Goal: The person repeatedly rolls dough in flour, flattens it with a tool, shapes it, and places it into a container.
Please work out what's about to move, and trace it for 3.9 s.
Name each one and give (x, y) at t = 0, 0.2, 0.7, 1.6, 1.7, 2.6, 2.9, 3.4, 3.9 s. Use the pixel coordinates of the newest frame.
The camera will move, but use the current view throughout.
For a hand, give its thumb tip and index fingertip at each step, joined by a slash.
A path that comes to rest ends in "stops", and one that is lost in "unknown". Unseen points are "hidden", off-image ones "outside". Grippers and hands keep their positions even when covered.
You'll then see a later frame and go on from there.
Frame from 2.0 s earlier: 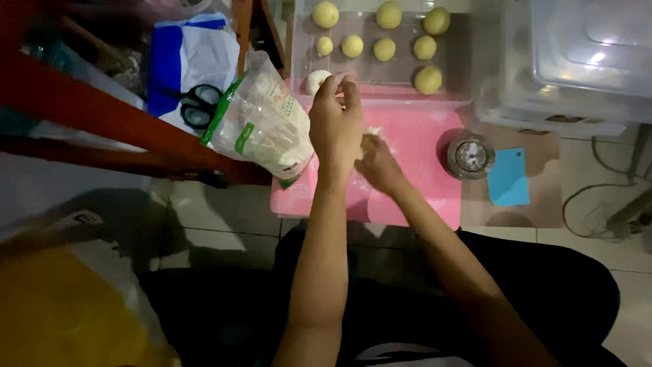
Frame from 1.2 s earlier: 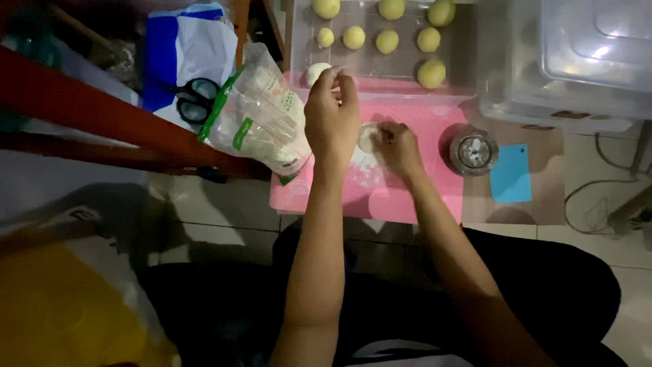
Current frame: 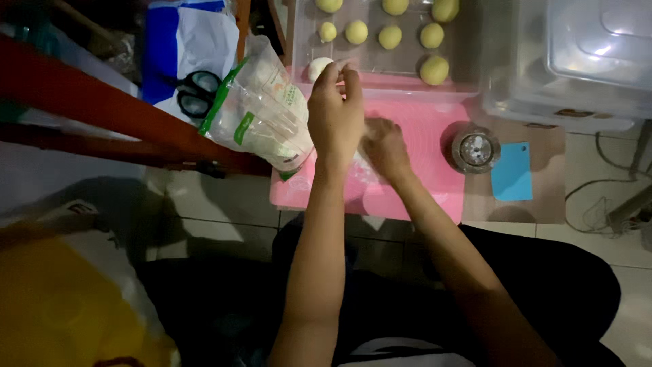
pale dough piece: (366, 133) (374, 138) (416, 173) stops
clear glass jar: (474, 149) (474, 149) (474, 149) (414, 165) (414, 161) (415, 162) (420, 156) (412, 164) (423, 161)
left hand: (348, 71)/(352, 63) (349, 73)/(354, 66) (356, 74)/(364, 81) (359, 79)/(358, 89) (357, 79)/(366, 75) (358, 81)/(369, 76) (354, 82)/(363, 78) stops
right hand: (374, 137)/(364, 130) (377, 147)/(371, 128) (436, 167)/(436, 168) (402, 193)/(406, 150) (400, 189)/(406, 145) (405, 191)/(409, 148) (411, 173)/(408, 141) (407, 191)/(400, 157) (411, 185)/(424, 137)

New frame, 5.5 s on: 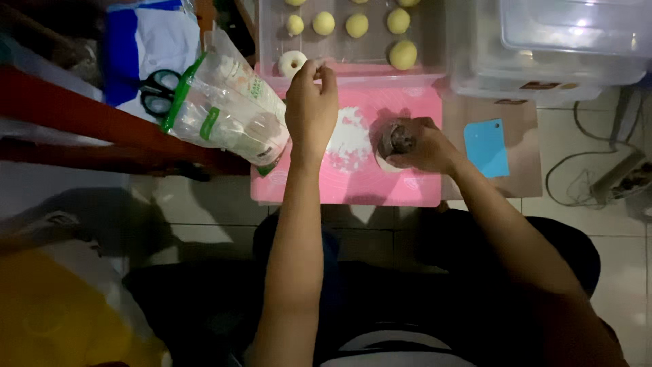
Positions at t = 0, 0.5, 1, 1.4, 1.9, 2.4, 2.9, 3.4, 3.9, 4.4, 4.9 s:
clear glass jar: (397, 139) (415, 128) (400, 149) (393, 150) (397, 149) (402, 144) (399, 153) (453, 129) (443, 132) (447, 136) (447, 136)
left hand: (324, 74)/(332, 76) (324, 72)/(330, 66) (324, 70)/(331, 69) (325, 73)/(332, 71) (323, 74)/(331, 73) (325, 77)/(331, 76) (329, 72)/(331, 74) (332, 75)/(335, 72) (343, 86)/(346, 83) (371, 126)/(366, 127) (377, 154)/(372, 145)
right hand: (415, 130)/(383, 141) (401, 151)/(412, 110) (391, 178)/(393, 135) (386, 176)/(387, 134) (389, 172)/(392, 132) (390, 168)/(397, 129) (389, 181)/(391, 136) (442, 148)/(458, 106) (426, 154)/(443, 118) (388, 165)/(394, 146) (379, 166)/(391, 156)

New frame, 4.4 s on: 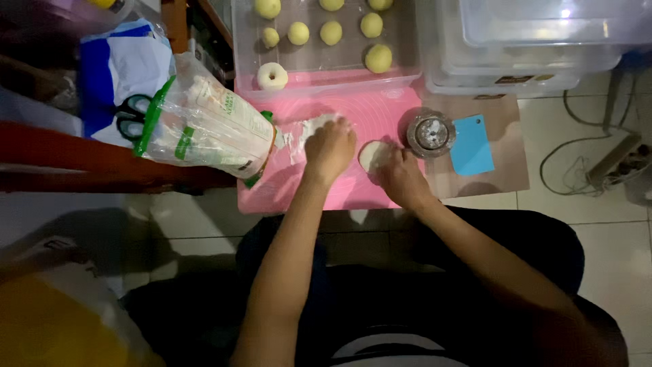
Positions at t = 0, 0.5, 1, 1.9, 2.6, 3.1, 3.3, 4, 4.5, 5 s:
pale dough piece: (374, 156) (371, 159) (376, 127) (378, 125) (369, 117) (380, 134) (380, 135) (380, 128) (377, 121) (379, 112)
left hand: (352, 130)/(348, 131) (362, 156)/(358, 148) (382, 124)/(378, 114) (388, 119)/(381, 115) (378, 107)/(373, 104) (387, 128)/(383, 122) (389, 131)/(384, 127) (388, 122)/(385, 116) (378, 105)/(380, 109) (380, 101)/(382, 99)
right hand: (372, 167)/(378, 147) (366, 167)/(377, 157) (388, 128)/(411, 128) (400, 119)/(409, 131) (406, 122)/(393, 109) (402, 110)/(409, 141) (390, 114)/(391, 129) (414, 101)/(396, 103) (405, 100)/(382, 95) (385, 109)/(383, 118)

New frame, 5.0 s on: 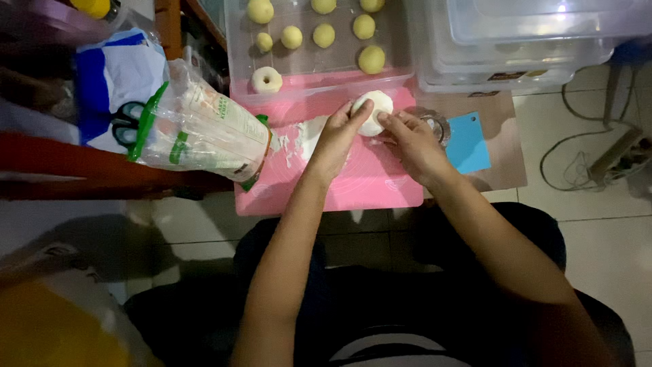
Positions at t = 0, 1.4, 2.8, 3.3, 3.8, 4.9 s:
pale dough piece: (372, 112) (386, 99) (366, 116) (365, 122) (368, 121) (369, 130)
left hand: (372, 101)/(375, 99) (391, 126)/(377, 99) (345, 90)/(358, 79) (335, 89)/(357, 83) (324, 87)/(346, 85) (319, 88)/(357, 111)
right hand: (377, 109)/(376, 118) (388, 104)/(384, 113) (374, 88)/(376, 121) (377, 89)/(355, 122) (385, 93)/(364, 134) (372, 121)/(351, 132)

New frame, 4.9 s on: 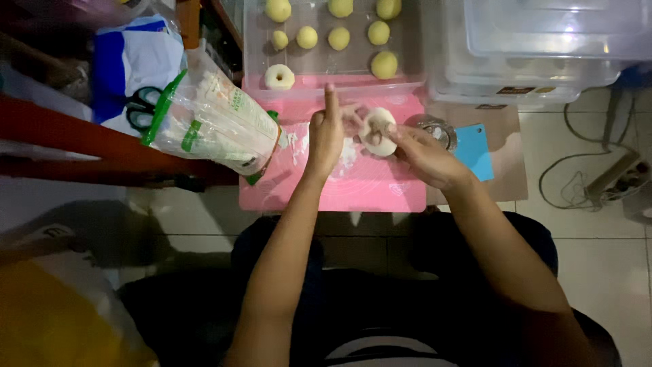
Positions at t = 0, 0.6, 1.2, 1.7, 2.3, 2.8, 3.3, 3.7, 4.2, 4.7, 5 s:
pale dough piece: (379, 131) (395, 115) (397, 116) (397, 123) (386, 126) (381, 125) (327, 55) (314, 70) stops
yellowish dough ball: (383, 64) (383, 64) (383, 64) (383, 64) (383, 64) (383, 64) (383, 64) (383, 64) (383, 64) (368, 64) (322, 142)
left hand: (334, 87)/(367, 113) (397, 127)/(390, 127) (394, 129)/(389, 114) (386, 135)/(369, 90) (377, 134)/(361, 78) (374, 126)/(359, 85) (275, 80)/(271, 72) (271, 80)/(268, 68) (265, 81)/(266, 67) (258, 72)/(255, 62) (262, 72)/(258, 61)
right hand: (383, 123)/(361, 133) (393, 121)/(395, 128) (387, 114)/(391, 109) (390, 122)/(395, 131) (386, 125)/(381, 112) (385, 124)/(389, 120) (341, 57)/(345, 59) (326, 77)/(335, 73) (385, 71)/(384, 57) (365, 77)/(372, 54) (324, 154)/(321, 137)

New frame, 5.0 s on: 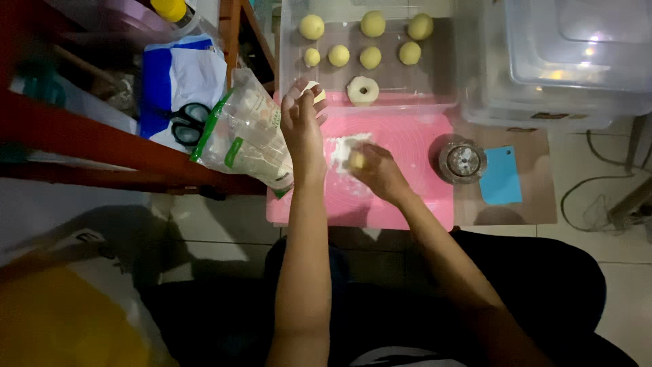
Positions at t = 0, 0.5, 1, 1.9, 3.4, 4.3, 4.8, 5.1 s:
clear glass jar: (461, 161) (461, 161) (461, 161) (461, 161) (461, 161) (461, 161) (441, 158) (409, 171)
yellowish dough ball: (357, 160) (359, 156) (345, 165) (350, 157) (350, 157) (405, 177) (405, 176) hidden
left hand: (309, 93)/(303, 81) (314, 92)/(309, 82) (319, 89)/(315, 79) (327, 83)/(311, 80) (319, 92)/(327, 84) (333, 94)/(337, 82) (332, 90)/(338, 78) (337, 91)/(337, 79)
right hand: (356, 171)/(353, 154) (346, 171)/(354, 150) (340, 173)/(346, 157) (349, 171)/(348, 147) (351, 154)/(349, 141) (414, 193)/(412, 168) (429, 182)/(440, 137) (400, 201)/(401, 159)

